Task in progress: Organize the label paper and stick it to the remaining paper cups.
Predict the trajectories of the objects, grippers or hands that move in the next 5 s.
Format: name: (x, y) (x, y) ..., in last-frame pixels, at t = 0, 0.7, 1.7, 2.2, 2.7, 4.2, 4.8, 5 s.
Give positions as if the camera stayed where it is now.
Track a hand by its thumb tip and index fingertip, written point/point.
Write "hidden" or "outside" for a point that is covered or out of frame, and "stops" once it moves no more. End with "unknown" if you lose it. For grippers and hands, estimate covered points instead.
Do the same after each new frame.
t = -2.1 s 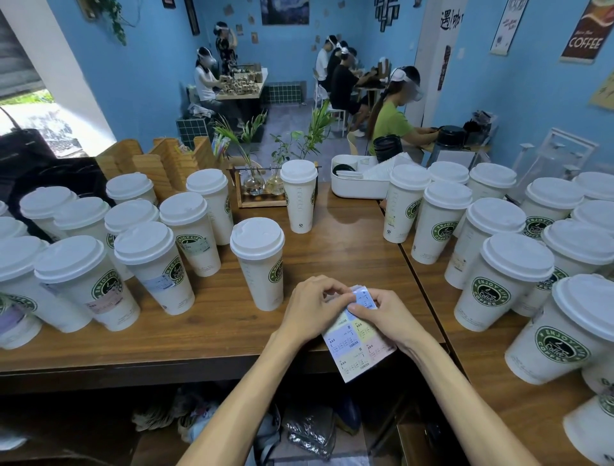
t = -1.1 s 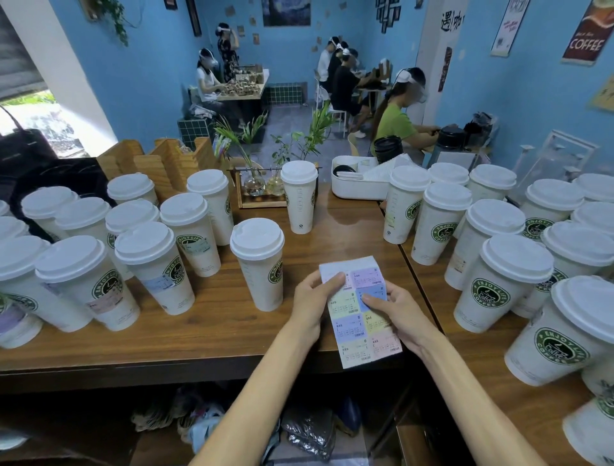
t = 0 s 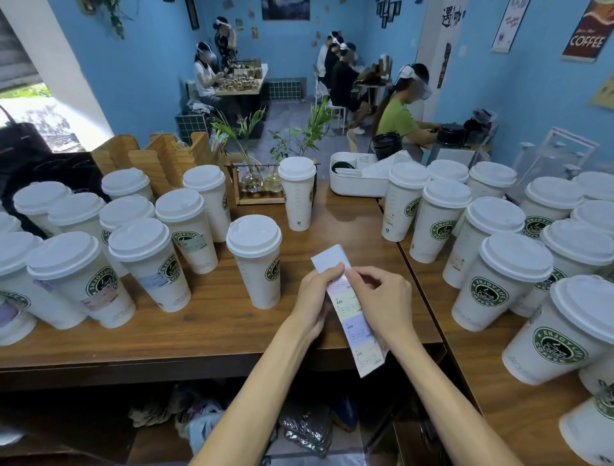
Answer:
sheet of pastel labels: (350, 311) (342, 315) (338, 315) (345, 309) (360, 303) stops
purple label sticker: hidden hidden hidden (354, 276) (385, 271) (315, 281) (274, 300) (270, 295)
left hand: (345, 267)/(348, 276) (344, 268)/(346, 276) (339, 271)/(344, 278) (331, 269)/(336, 277) (340, 266)/(325, 249) (314, 277)/(310, 285) (271, 297)/(264, 306) (267, 297)/(262, 302)
right hand: (349, 270)/(346, 272) (348, 270)/(348, 278) (350, 268)/(346, 281) (371, 267)/(363, 277) (393, 259)/(388, 269) (323, 284)/(325, 285) (271, 300)/(285, 299) (272, 299)/(280, 284)

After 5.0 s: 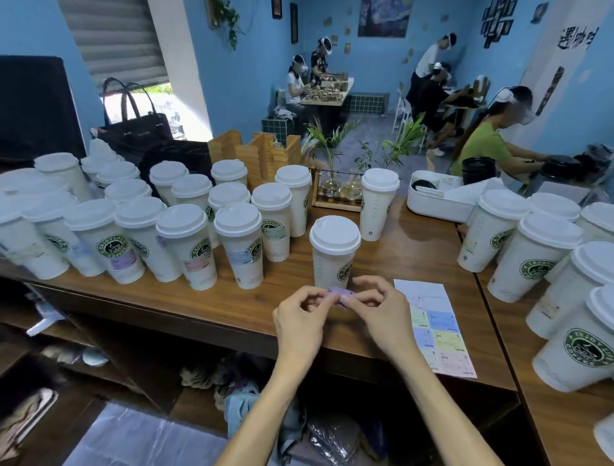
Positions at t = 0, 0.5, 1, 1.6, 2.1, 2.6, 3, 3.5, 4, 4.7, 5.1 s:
purple label sticker: (341, 293) (339, 285) (334, 283) (334, 280) (334, 281) (333, 279) (335, 277) (334, 278) (298, 266) (290, 268) (289, 268)
white lidded paper cup: (334, 257) (334, 257) (334, 257) (333, 259) (333, 259) (333, 258) (334, 259) (333, 259) (296, 250) (287, 251) (286, 250)
left hand: (338, 294)/(332, 298) (332, 281)/(327, 287) (328, 280)/(324, 284) (330, 279)/(325, 283) (332, 281)/(306, 259) (335, 281)/(311, 244) (332, 289)/(312, 245) (328, 288)/(310, 247) (295, 274)/(273, 245) (285, 279)/(272, 258) (332, 282)/(328, 280)
right hand: (341, 297)/(351, 285) (341, 283)/(347, 286) (341, 280)/(345, 285) (341, 277)/(346, 283) (338, 277)/(358, 259) (339, 280)/(350, 244) (338, 287)/(351, 243) (340, 290)/(351, 249) (302, 277)/(316, 236) (294, 279)/(307, 243) (340, 262)/(353, 235)

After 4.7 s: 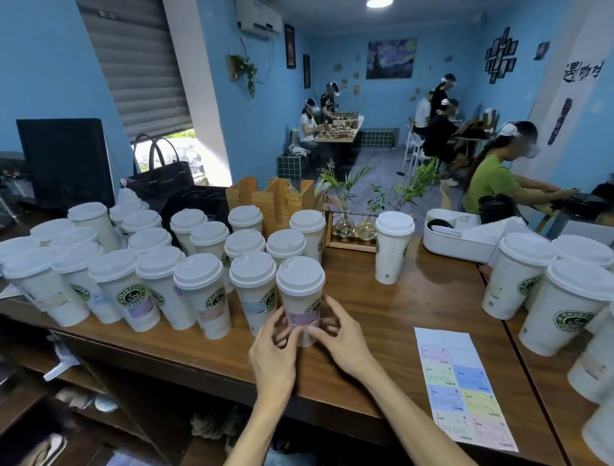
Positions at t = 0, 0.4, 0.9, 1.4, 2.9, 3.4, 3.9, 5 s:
sheet of pastel labels: (461, 384) (461, 384) (461, 384) (461, 384) (458, 397) (467, 405) (470, 410) (480, 404)
pink label sticker: (434, 353) (434, 353) (434, 353) (434, 353) (436, 351) (440, 354) (445, 356) (451, 354)
white lidded paper cup: (391, 247) (391, 247) (391, 247) (391, 248) (393, 301) stops
left hand: (299, 330)/(286, 308) (349, 335)/(344, 333) (381, 307)/(372, 288) (386, 289)/(365, 266) (405, 346)/(366, 318) (453, 359)/(461, 343) (450, 361)/(448, 344) (454, 349)/(456, 359)
right hand: (309, 329)/(321, 291) (356, 311)/(369, 282) (386, 278)/(415, 261) (375, 277)/(395, 255) (431, 356)/(441, 332) (448, 355)/(455, 353) (460, 369)/(470, 360) (466, 359)/(468, 364)

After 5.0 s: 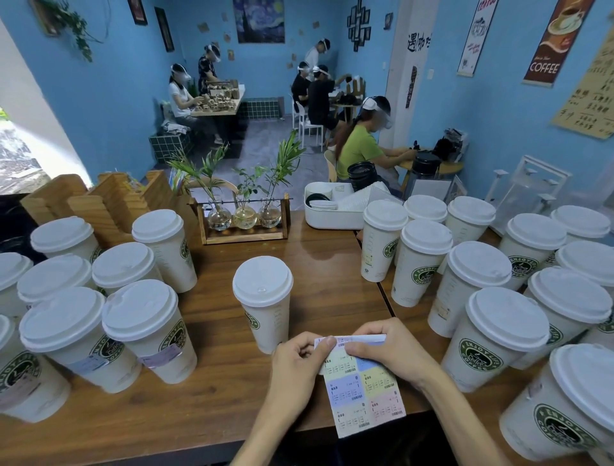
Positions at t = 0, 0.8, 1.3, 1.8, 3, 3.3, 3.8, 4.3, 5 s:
sheet of pastel labels: (361, 383) (370, 388) (358, 371) (366, 380) (367, 380) (368, 381) (370, 383) (369, 383) (367, 377)
left hand: (332, 337)/(335, 347) (347, 359)/(338, 348) (331, 340)/(329, 334) (344, 342)/(345, 334) (339, 336)/(343, 340) (344, 343)/(344, 347) (345, 344)/(346, 351) (342, 343)/(344, 350) (340, 350)/(339, 335)
right hand: (344, 344)/(347, 347) (349, 350)/(354, 351) (343, 345)/(368, 339) (347, 354)/(346, 348) (343, 357)/(345, 361) (346, 357)/(346, 360) (344, 361)/(351, 367) (347, 361)/(347, 362) (350, 356)/(345, 355)

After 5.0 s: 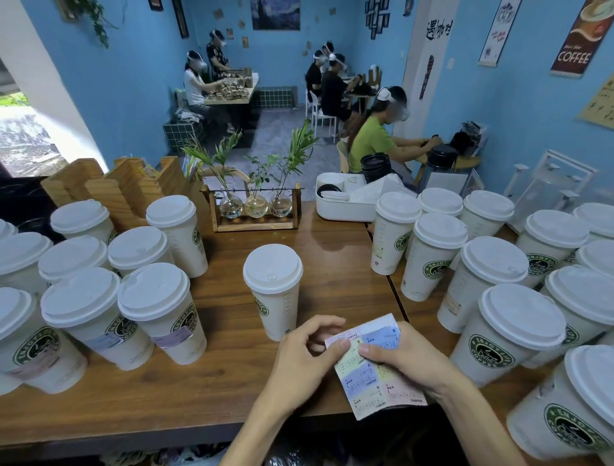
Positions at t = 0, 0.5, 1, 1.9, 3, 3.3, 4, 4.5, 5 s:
sheet of pastel labels: (374, 367) (360, 367) (360, 362) (361, 368) (359, 364) (362, 359) (357, 362) (363, 360) (356, 369)
pink label sticker: (341, 339) (343, 332) hidden hidden hidden (352, 325) (348, 321) (343, 328) (332, 327)
left hand: (347, 340)/(347, 325) (344, 332)/(352, 318) (355, 317)/(353, 318) (351, 314)/(361, 322) (351, 312)/(355, 318) (351, 307)/(352, 318) (346, 315)/(347, 329) (335, 322)/(337, 336) (330, 325)/(330, 337)
right hand: (358, 347)/(352, 346) (364, 325)/(353, 322) (362, 327)/(356, 313) (364, 312)/(355, 329) (366, 316)/(353, 320) (372, 312)/(361, 318) (371, 312)/(360, 317) (378, 314)/(370, 321) (357, 315)/(365, 298)

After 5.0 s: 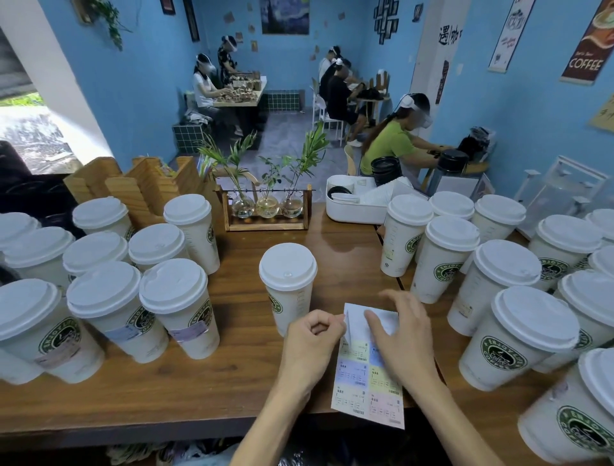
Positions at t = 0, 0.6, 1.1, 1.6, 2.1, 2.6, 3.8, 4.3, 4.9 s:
pink label sticker: (345, 326) (325, 337) (299, 335) (295, 332) (290, 317) (287, 313) (292, 309) (235, 260) (220, 272)
white lidded paper cup: (289, 288) (289, 288) (289, 288) (289, 288) (285, 290) (285, 288) (287, 287) (230, 248) (214, 257)
left hand: (343, 323)/(344, 335) (327, 337)/(330, 330) (297, 331)/(290, 329) (290, 320)/(287, 320) (287, 311)/(285, 314) (284, 308)/(257, 280) (293, 324)/(262, 280) (267, 324)/(257, 315) (261, 328)/(255, 323)
right hand: (369, 315)/(377, 298) (330, 337)/(329, 330) (306, 326)/(311, 326) (304, 312)/(306, 315) (298, 303)/(301, 306) (298, 304)/(307, 276) (290, 325)/(302, 286) (228, 278)/(246, 249) (221, 298)/(238, 266)

